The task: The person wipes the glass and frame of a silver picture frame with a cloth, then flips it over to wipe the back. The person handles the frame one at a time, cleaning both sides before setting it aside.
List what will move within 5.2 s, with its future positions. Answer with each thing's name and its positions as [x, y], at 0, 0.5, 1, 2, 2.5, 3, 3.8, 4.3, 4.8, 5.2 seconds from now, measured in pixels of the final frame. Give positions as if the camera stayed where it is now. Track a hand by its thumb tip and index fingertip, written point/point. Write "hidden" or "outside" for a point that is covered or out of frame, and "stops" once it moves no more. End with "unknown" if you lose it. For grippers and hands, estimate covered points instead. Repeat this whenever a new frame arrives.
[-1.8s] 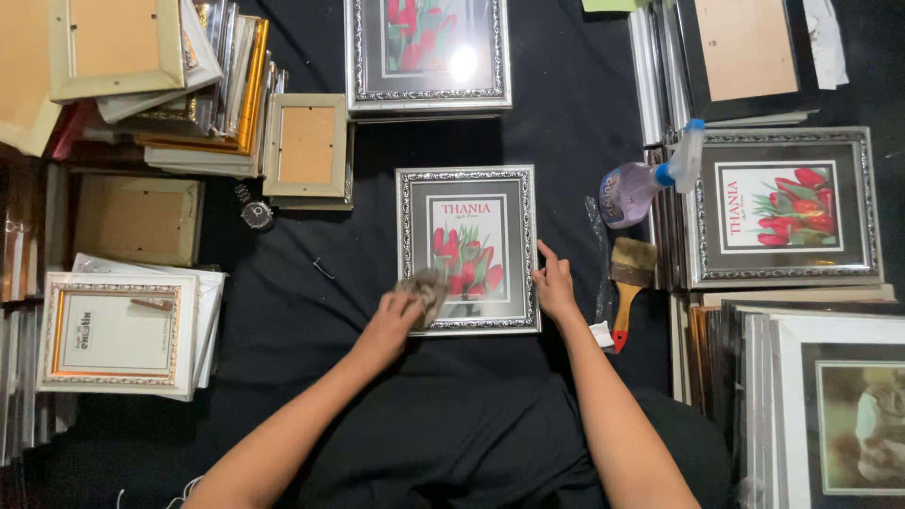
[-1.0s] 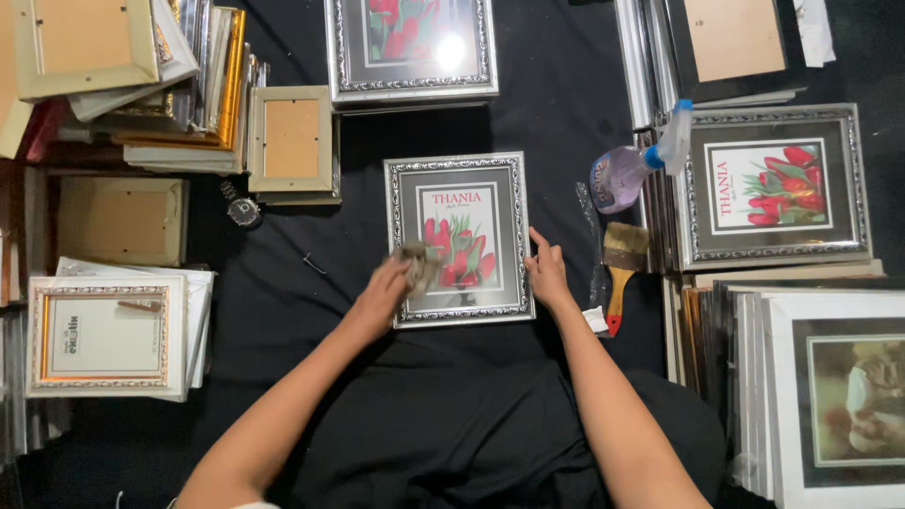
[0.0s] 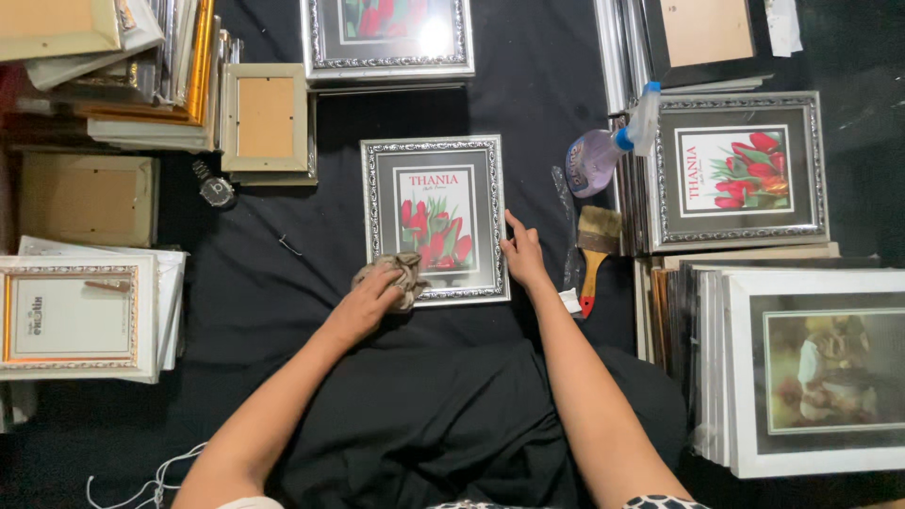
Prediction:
gray-beige cleaning cloth: [396, 279] [474, 236] [472, 217] [469, 177] [439, 144] [367, 128] [362, 161] [448, 229] [480, 252] [395, 287]
left hand: [393, 298]/[398, 291] [477, 245]/[483, 241] [487, 234]/[490, 220] [474, 195]/[477, 189] [455, 149]/[454, 130] [374, 149]/[370, 139] [379, 194]/[369, 170] [450, 245]/[452, 241] [487, 275]/[496, 267] [388, 303]/[391, 303]

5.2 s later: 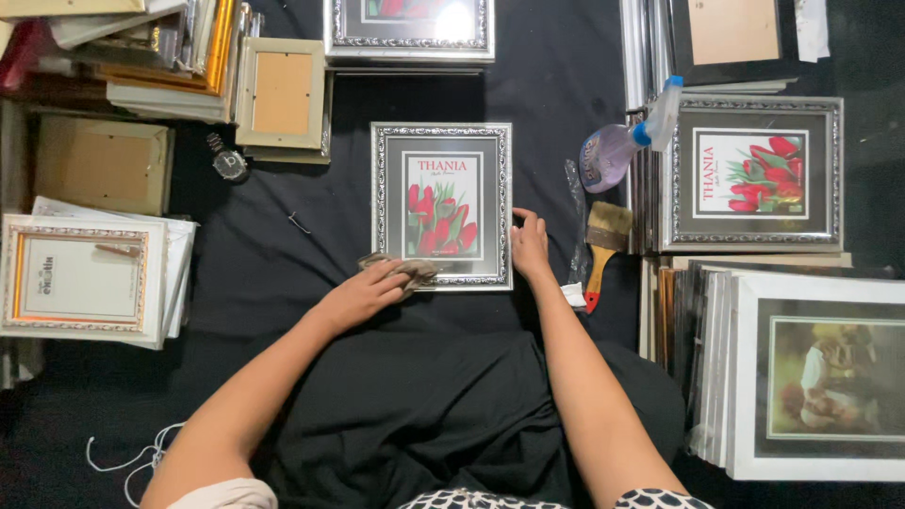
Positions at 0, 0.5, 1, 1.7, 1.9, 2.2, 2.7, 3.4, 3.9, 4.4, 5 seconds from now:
silver picture frame with tulip print: [441, 206] [439, 208] [439, 206] [439, 210] [438, 210] [434, 209] [439, 208] [436, 180] [443, 231] [438, 228] [436, 241]
gray-beige cleaning cloth: [403, 273] [493, 270] [429, 232] [413, 134] [496, 124] [397, 132] [362, 151] [327, 149] [279, 242] [533, 190] [515, 201]
left hand: [396, 289]/[398, 289] [508, 294]/[506, 290] [427, 255]/[432, 249] [431, 165]/[423, 143] [501, 146]/[514, 129] [404, 156]/[403, 133] [387, 168]/[369, 162] [323, 153]/[312, 150] [263, 270]/[247, 226] [553, 190]/[551, 174] [532, 199]/[524, 192]
right hand: [514, 226]/[515, 209] [513, 228]/[514, 212] [511, 227]/[514, 211] [511, 227]/[513, 211] [509, 227]/[510, 211] [507, 228]/[508, 211] [502, 220]/[512, 206] [524, 184]/[514, 178] [560, 212]/[530, 186] [557, 218]/[525, 192] [555, 219]/[519, 205]

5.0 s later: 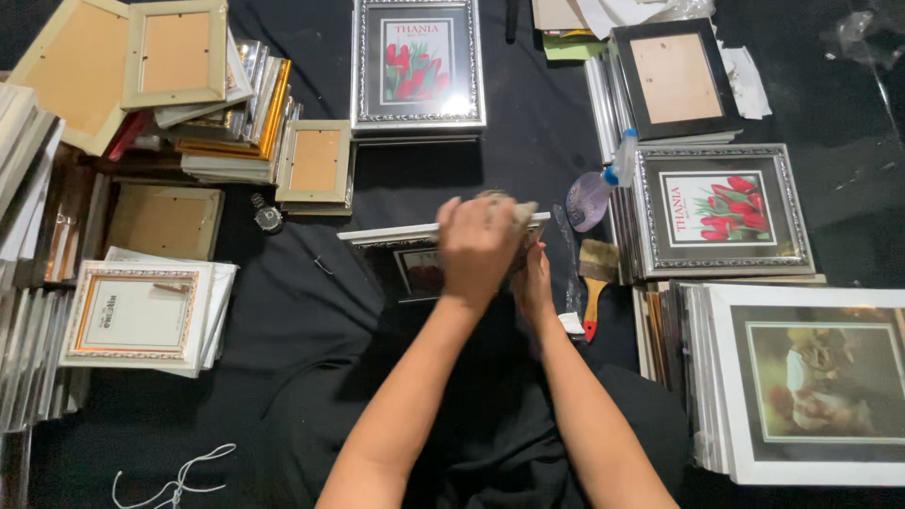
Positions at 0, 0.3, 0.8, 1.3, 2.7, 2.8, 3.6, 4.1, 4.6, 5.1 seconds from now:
silver picture frame with tulip print: [444, 259] [447, 256] [448, 256] [449, 257] [455, 244] [451, 251] [438, 248] stops
gray-beige cleaning cloth: [505, 212] [474, 210] [522, 215] [380, 214] [352, 219] [345, 227] [522, 230] [383, 222] [437, 228] [545, 238]
left hand: [518, 210]/[511, 203] [477, 221]/[482, 206] [536, 217]/[530, 205] [392, 222]/[378, 206] [338, 211]/[331, 197] [330, 219]/[319, 207] [533, 234]/[531, 222] [397, 229]/[383, 218] [448, 237]/[445, 221] [540, 239]/[541, 225]
right hand: [542, 235]/[512, 227] [542, 237]/[516, 223] [546, 243]/[519, 226] [544, 242]/[525, 220] [551, 241]/[554, 235] [541, 245]/[545, 238] [575, 239]/[536, 227] [572, 240]/[536, 242] [577, 238]/[538, 241] [579, 237]/[540, 232]

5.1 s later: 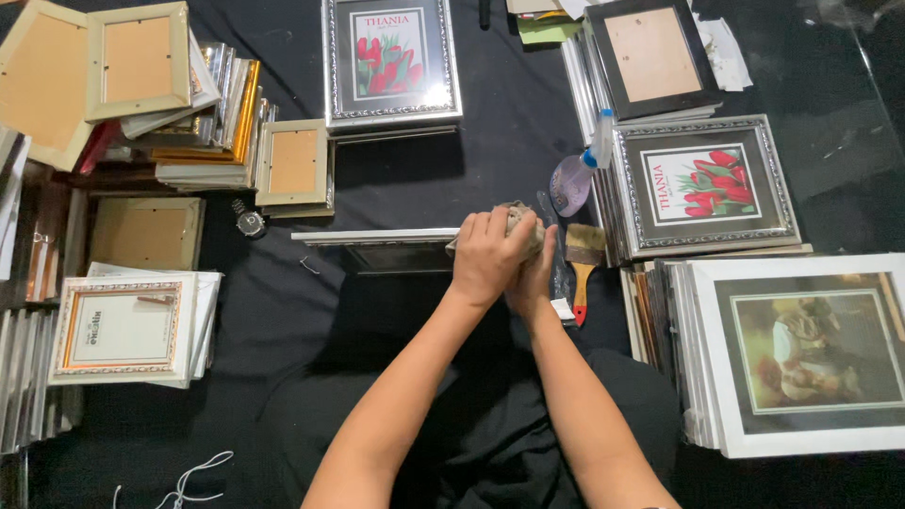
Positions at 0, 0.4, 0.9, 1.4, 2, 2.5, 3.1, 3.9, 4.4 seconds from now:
silver picture frame with tulip print: [417, 250] [396, 228] [437, 232] stops
gray-beige cleaning cloth: [520, 228] [484, 177] [345, 210] [417, 201] [392, 198] [422, 198] [523, 205] [335, 226] [363, 201]
left hand: [516, 230]/[515, 216] [474, 178]/[479, 157] [325, 197]/[331, 188] [429, 209]/[421, 187] [406, 204]/[395, 190] [415, 210]/[428, 189] [518, 203]/[526, 189] [307, 213]/[320, 208] [385, 214]/[369, 200]
right hand: [556, 224]/[517, 222] [549, 231]/[522, 235] [547, 216]/[530, 194] [538, 227]/[519, 205] [532, 221]/[513, 199] [532, 215]/[507, 205] [515, 222]/[503, 237] [552, 212]/[521, 210] [557, 216]/[519, 213]

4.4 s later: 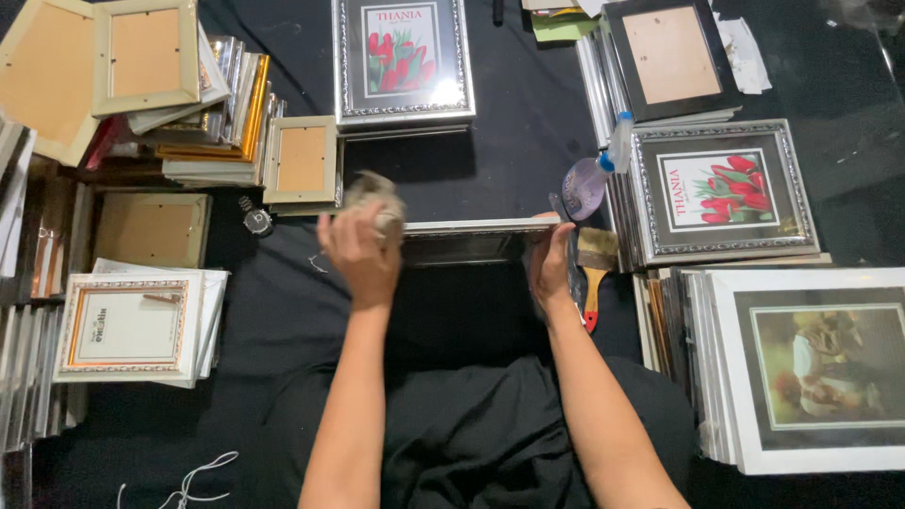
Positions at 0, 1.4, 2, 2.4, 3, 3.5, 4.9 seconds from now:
silver picture frame with tulip print: [444, 240] [444, 242] [429, 241] [478, 214] [439, 245] [451, 247] [447, 246]
gray-beige cleaning cloth: [375, 206] [372, 222] [541, 220] [435, 175] [341, 222] [557, 221] [558, 220]
left hand: [397, 220]/[381, 205] [384, 232]/[370, 213] [541, 213]/[547, 208] [429, 172]/[419, 154] [325, 232]/[319, 216] [566, 228]/[575, 215] [571, 236]/[566, 210]
right hand: [574, 224]/[534, 221] [566, 221]/[544, 212] [553, 230]/[536, 235] [626, 202]/[579, 186] [561, 231]/[526, 227] [558, 227]/[526, 226] [560, 235]/[552, 212]

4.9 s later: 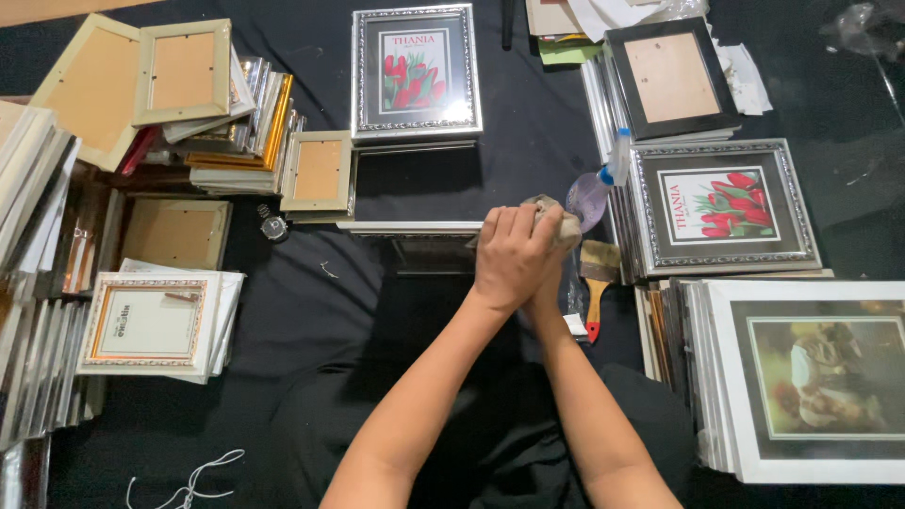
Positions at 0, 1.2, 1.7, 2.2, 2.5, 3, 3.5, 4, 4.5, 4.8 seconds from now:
gray-beige cleaning cloth: [553, 221] [382, 203] [444, 213] [526, 220] [521, 233] [504, 270] [522, 223] [480, 233] [481, 229] [398, 220]
left hand: [565, 236]/[560, 210] [343, 196]/[360, 222] [356, 197]/[370, 222] [355, 195]/[369, 219] [390, 198]/[392, 180] [508, 238]/[485, 228] [357, 219]/[371, 229] [323, 230]/[364, 237] [347, 222]/[358, 243] [349, 221]/[361, 240]
right hand: [558, 239]/[551, 217] [364, 231]/[351, 209] [400, 244]/[395, 206] [506, 230]/[521, 206] [530, 238]/[544, 213] [509, 259]/[519, 248] [510, 236]/[523, 211] [464, 231]/[484, 223] [474, 229]/[481, 228] [384, 232]/[391, 227]

